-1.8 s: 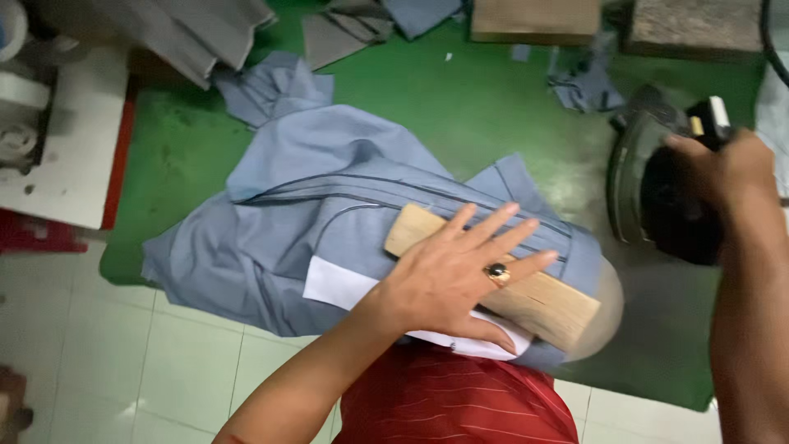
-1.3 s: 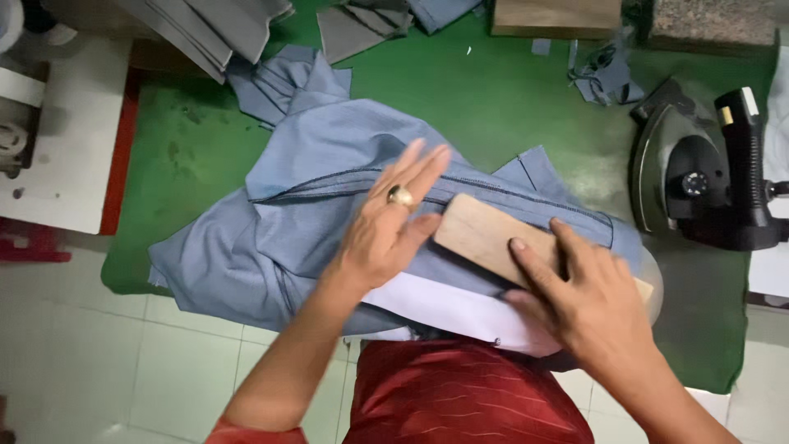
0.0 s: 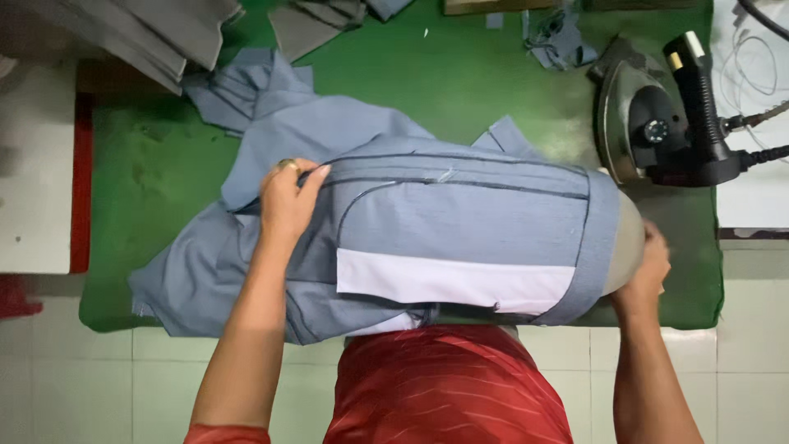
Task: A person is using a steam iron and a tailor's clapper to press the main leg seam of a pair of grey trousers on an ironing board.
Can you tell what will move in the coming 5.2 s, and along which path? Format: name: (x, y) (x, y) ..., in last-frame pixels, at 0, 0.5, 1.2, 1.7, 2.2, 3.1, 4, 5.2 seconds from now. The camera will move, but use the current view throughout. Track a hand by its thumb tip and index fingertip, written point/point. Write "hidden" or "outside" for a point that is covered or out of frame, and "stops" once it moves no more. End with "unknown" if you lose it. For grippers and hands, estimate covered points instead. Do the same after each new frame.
black and steel steam iron: (666, 123) (666, 123) (666, 123) (666, 123) (666, 123) (583, 117) (340, 191) (551, 214)
wooden tailor's clapper: (643, 226) (641, 244) (637, 272) stops
blue-grey trousers: (370, 216) (388, 218) (387, 215) (385, 215) (383, 209) (377, 212) stops
left hand: (326, 174)/(319, 175) (324, 130)/(319, 133) (314, 217)/(304, 203) (286, 238)/(265, 228) (380, 219)/(359, 163) (373, 221)/(341, 178) (363, 266)/(352, 257) (398, 222)/(361, 170)
right hand: (625, 243)/(629, 226) (587, 200)/(607, 195) (608, 238)/(602, 224) (627, 223)/(655, 210) (540, 238)/(565, 186) (555, 116)/(571, 135) (260, 204)/(314, 177) (524, 209)/(571, 194)

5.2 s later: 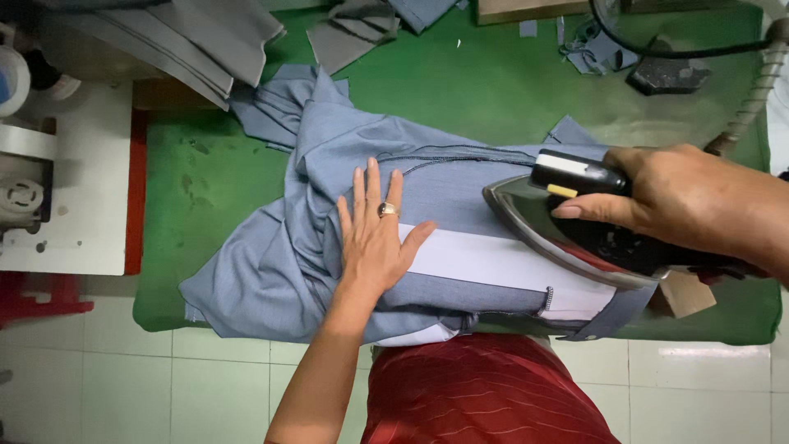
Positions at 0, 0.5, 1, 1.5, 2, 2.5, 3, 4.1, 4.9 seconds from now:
black and steel steam iron: (592, 222) (614, 224) (579, 215) (524, 209) (490, 195) (480, 196) (392, 186) (378, 275) (498, 260)
left hand: (432, 229)/(395, 178) (431, 229)/(395, 178) (431, 229)/(396, 179) (428, 228)/(393, 181) (516, 232)/(487, 205) (438, 279)/(401, 230) (430, 309)/(396, 259) (286, 305)/(267, 266) (410, 289)/(376, 234)
right hand: (564, 218)/(614, 202) (594, 222)/(646, 213) (551, 217)/(591, 200) (476, 205)/(532, 183) (423, 194)/(482, 175) (412, 191)/(464, 168) (316, 199)/(378, 166) (306, 305)/(349, 263) (458, 272)/(511, 245)

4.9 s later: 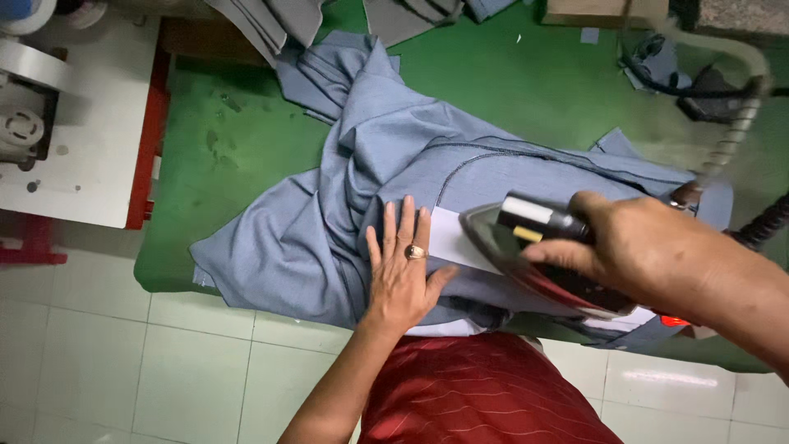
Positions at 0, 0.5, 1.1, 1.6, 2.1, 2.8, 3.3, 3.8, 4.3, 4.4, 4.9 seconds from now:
black and steel steam iron: (567, 257) (512, 211) (498, 156) (474, 229) (569, 251) (679, 275) (716, 280) (691, 287) (734, 253) (710, 247) (613, 199)
left hand: (457, 276)/(427, 217) (451, 304)/(442, 259) (454, 303)/(440, 255) (418, 317)/(401, 270) (459, 236)/(459, 166) (473, 232)/(465, 176) (470, 229)/(455, 172) (472, 240)/(458, 176) (476, 234)/(462, 175) stops
right hand: (529, 263)/(582, 243) (451, 186)/(516, 186) (424, 112)/(517, 149) (397, 242)/(461, 220) (508, 261)/(551, 241) (656, 269)/(716, 282) (713, 253)/(753, 281) (678, 317)/(722, 305) (728, 230)/(770, 253) (702, 235)/(731, 239) (562, 174)/(617, 183)

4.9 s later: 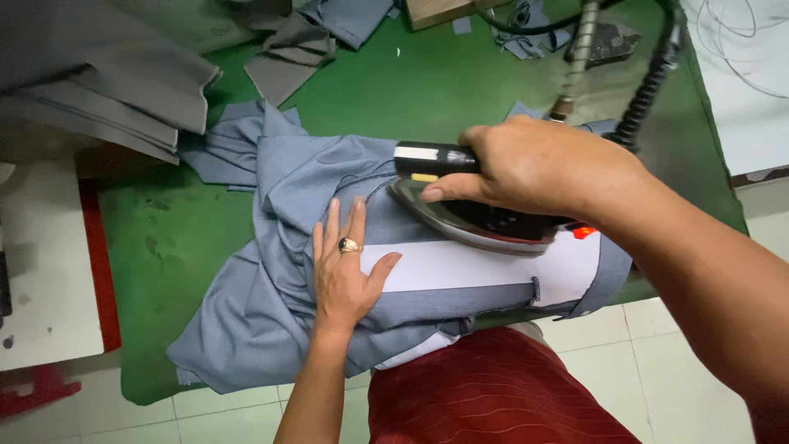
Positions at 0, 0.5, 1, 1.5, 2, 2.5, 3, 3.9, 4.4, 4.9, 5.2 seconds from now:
black and steel steam iron: (483, 203) (404, 212) (390, 237) (548, 218) (610, 219) (613, 236) (508, 242) (345, 298) (449, 272) (411, 232) (335, 223)
left hand: (395, 260)/(362, 211) (370, 258)/(359, 255) (343, 284)/(276, 256) (369, 255)/(333, 215) (374, 258)/(352, 220) (374, 261)/(353, 225) (372, 274)/(329, 239) (294, 362)/(284, 351) (299, 319)/(289, 286) (345, 312)/(306, 278) (322, 334)/(288, 311)
right hand: (425, 200)/(489, 183) (336, 218)/(402, 193) (313, 262)/(364, 222) (480, 213)/(523, 190) (548, 224)/(611, 207) (582, 258)/(638, 241) (452, 253)/(514, 227) (320, 371)/(368, 297) (425, 282)/(472, 240) (354, 220)/(432, 205) (262, 234)/(340, 206)

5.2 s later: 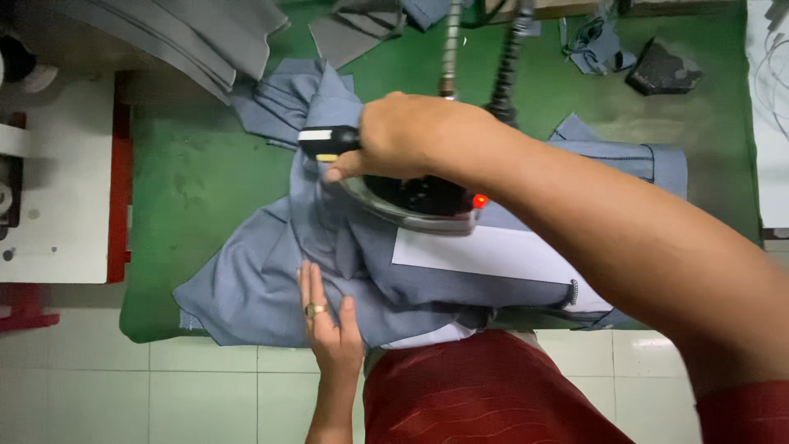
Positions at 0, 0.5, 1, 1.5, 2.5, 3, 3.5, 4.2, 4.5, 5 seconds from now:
black and steel steam iron: (407, 183) (531, 211) (679, 238) (766, 261) (719, 108) (728, 114) stops
blue-grey trousers: (376, 228) (376, 228) (438, 213) (444, 221) (420, 219) (449, 217) (418, 214) (418, 209) (417, 207) (410, 210)
left hand: (345, 301)/(315, 273) (349, 277)/(329, 250) (361, 199)/(351, 179) (350, 204)/(338, 185) (343, 209)/(345, 228) (333, 177)/(331, 193) (322, 176)/(304, 176) (543, 243)/(527, 247) (544, 237)/(530, 242) (553, 246)/(552, 245)
right hand: (323, 183)/(401, 173) (475, 214)/(542, 204) (665, 219)/(696, 227) (764, 237)/(773, 255) (737, 69)/(761, 74) (653, 202)/(669, 200) (645, 166)/(682, 146) (571, 287)/(585, 253) (578, 282)/(581, 249) (574, 285)/(575, 251)

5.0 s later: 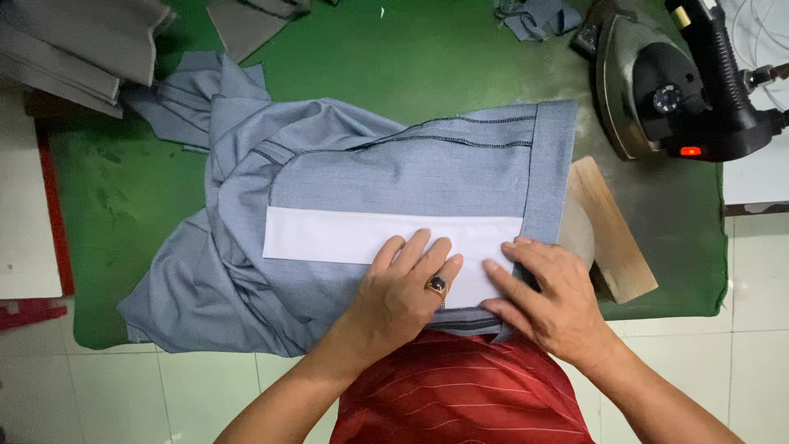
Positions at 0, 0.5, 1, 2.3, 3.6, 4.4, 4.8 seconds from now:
black and steel steam iron: (674, 89) (674, 89) (657, 249) (432, 276) (521, 246) (391, 229) (490, 227)
left hand: (456, 272)/(455, 270) (443, 264)/(462, 263) (431, 266)/(452, 266) (297, 249)/(270, 186) (314, 237)/(288, 185) (299, 228)/(280, 187) (301, 228)/(280, 188)
right hand: (487, 306)/(485, 271) (662, 45)/(710, 65) (690, 308)/(692, 242) (402, 285)/(479, 267) (523, 217)/(577, 219) (347, 220)/(419, 189) (463, 182)/(526, 178)

